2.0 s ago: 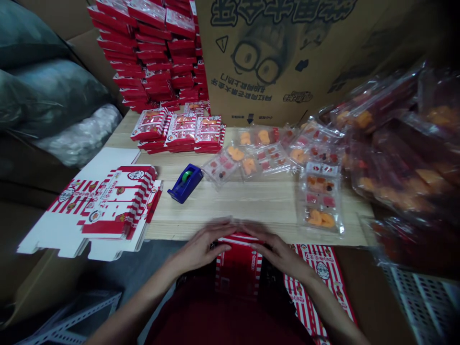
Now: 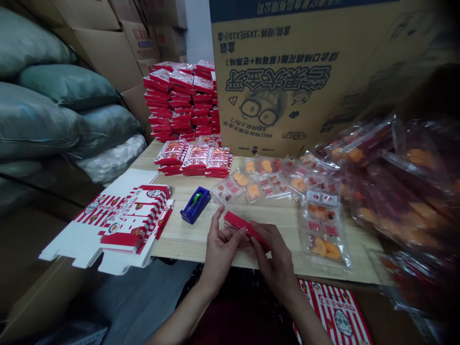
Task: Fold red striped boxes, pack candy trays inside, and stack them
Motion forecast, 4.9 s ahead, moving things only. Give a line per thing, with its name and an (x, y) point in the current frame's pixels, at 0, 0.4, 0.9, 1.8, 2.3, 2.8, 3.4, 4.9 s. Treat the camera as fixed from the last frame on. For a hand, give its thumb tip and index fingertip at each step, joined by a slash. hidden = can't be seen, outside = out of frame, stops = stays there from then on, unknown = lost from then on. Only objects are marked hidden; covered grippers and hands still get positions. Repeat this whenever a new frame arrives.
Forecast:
red striped candy box: (244, 233) (242, 232) (219, 202) (220, 155) stops
red striped candy box: (137, 216) (137, 216) (137, 216) (137, 216) (137, 216) (138, 215) (237, 256) (242, 260)
left hand: (246, 227)/(224, 207) (237, 228)/(235, 217) (196, 205)/(195, 195) (228, 168)/(226, 161) (192, 182)/(180, 166) (121, 211)/(123, 205) (234, 232)/(233, 213) (225, 236)/(227, 224)
right hand: (257, 239)/(250, 225) (256, 241)/(247, 230) (228, 256)/(215, 245) (256, 254)/(249, 243) unknown

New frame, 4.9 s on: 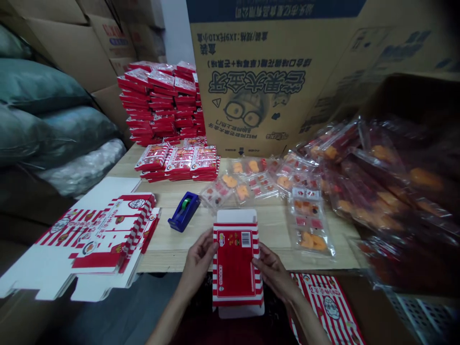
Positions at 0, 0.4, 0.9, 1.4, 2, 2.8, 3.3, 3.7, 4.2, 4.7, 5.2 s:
red striped candy box: (236, 265) (234, 269) (231, 284) (231, 289) (233, 291) (234, 285) (236, 286) (235, 297) (252, 255) (237, 247) (237, 229)
left hand: (217, 242)/(219, 228) (218, 233)/(215, 225) (212, 245)/(214, 244) (218, 242)/(213, 234) (220, 252)/(227, 249) (227, 240)/(231, 245) (225, 250)/(235, 247) (222, 266)/(233, 254) (182, 218)/(176, 214) (174, 214)/(176, 219) (179, 223)/(181, 224)
right hand: (254, 257)/(248, 240) (255, 260)/(250, 241) (248, 248)/(246, 240) (248, 243)/(249, 232) (252, 253)/(244, 248) (244, 241)/(237, 244) (249, 247)/(240, 245) (247, 259)/(239, 253) (274, 229)/(271, 226) (263, 232)/(260, 226) (253, 229)/(247, 218)

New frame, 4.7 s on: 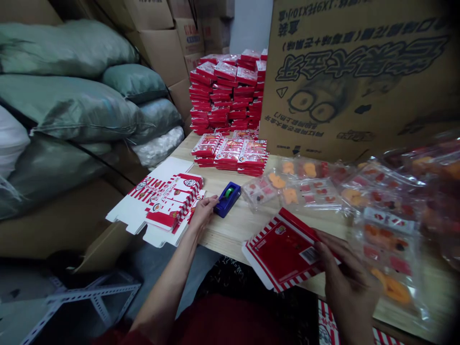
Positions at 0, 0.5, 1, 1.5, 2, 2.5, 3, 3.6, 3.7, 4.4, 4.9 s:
red striped candy box: (283, 251) (288, 233) (284, 233) (305, 237) (281, 240) (282, 230) (279, 227) (296, 229) (296, 229) (281, 245) (283, 249)
clear wrapped candy tray: (264, 188) (264, 188) (264, 188) (264, 188) (264, 188) (265, 185) (267, 179) (250, 244) (210, 225) (224, 249) (227, 249)
left hand: (219, 199)/(219, 204) (224, 208)/(225, 210) (289, 225)/(266, 202) (274, 230)/(272, 220) (261, 215)/(257, 201) (259, 193)/(262, 188) (261, 189)/(267, 178) (233, 248)/(236, 241) (207, 240)/(206, 235) (218, 254)/(217, 252) (223, 256)/(230, 244)
right hand: (319, 247)/(316, 239) (307, 239)/(302, 225) (301, 244)/(294, 227) (356, 237)/(352, 224) (311, 252)/(311, 246) (324, 244)/(324, 237) (303, 217)/(296, 212) (285, 251)/(282, 227) (271, 266)/(277, 217) (270, 265)/(261, 221) (271, 272)/(259, 226)

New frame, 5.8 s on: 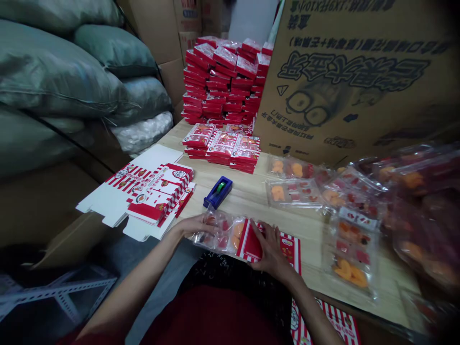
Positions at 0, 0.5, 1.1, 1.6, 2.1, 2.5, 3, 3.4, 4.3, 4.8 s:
red striped candy box: (269, 247) (270, 247) (271, 247) (270, 250) (270, 249) (270, 250) (272, 253) (283, 272) (261, 297) (261, 270)
clear wrapped candy tray: (219, 233) (224, 233) (229, 233) (235, 235) (235, 234) (239, 238) (244, 232) (259, 234) hidden hidden
right hand: (252, 260)/(253, 219) (254, 263)/(254, 220) (256, 259)/(258, 219) (253, 261)/(255, 222) (251, 261)/(255, 222) (251, 260)/(256, 221) (250, 259)/(256, 222) (260, 262)/(282, 228) (273, 283)/(268, 259) (275, 264)/(270, 246)

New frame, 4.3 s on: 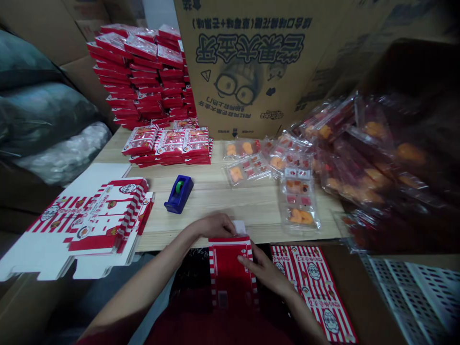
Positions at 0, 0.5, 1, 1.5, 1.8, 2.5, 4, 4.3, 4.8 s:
red striped candy box: (233, 273) (228, 251) (225, 257) (226, 256) (227, 257) (231, 257) (228, 264) (231, 255) (234, 208)
clear wrapped candy tray: hidden hidden (225, 245) (225, 232) (228, 233) hidden hidden hidden hidden
left hand: (238, 239)/(238, 245) (221, 228)/(224, 217) (216, 241)/(221, 235) (218, 227)/(222, 224) (214, 226)/(220, 224) (220, 240)/(227, 235) (218, 247)/(229, 235) (203, 226)/(207, 215) (174, 198)/(172, 203)
right hand: (241, 256)/(236, 237) (240, 239)/(236, 225) (238, 241)/(232, 231) (244, 223)/(232, 220) (245, 230)/(241, 225) unknown

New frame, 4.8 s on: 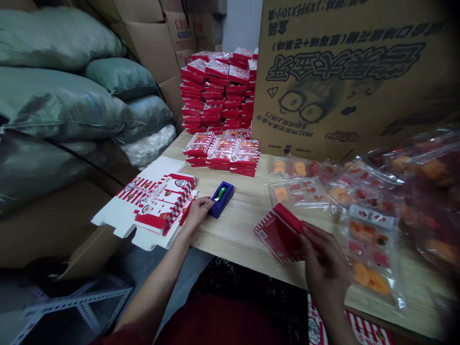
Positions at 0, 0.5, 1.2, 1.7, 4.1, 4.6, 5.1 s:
red striped candy box: (281, 235) (274, 235) (280, 231) (267, 246) (222, 144) stops
red striped candy box: (166, 201) (166, 201) (166, 201) (166, 201) (162, 202) (250, 247) (279, 255)
right hand: (305, 239)/(304, 233) (291, 242)/(286, 233) (293, 242)/(291, 229) (263, 275)/(254, 267) unknown

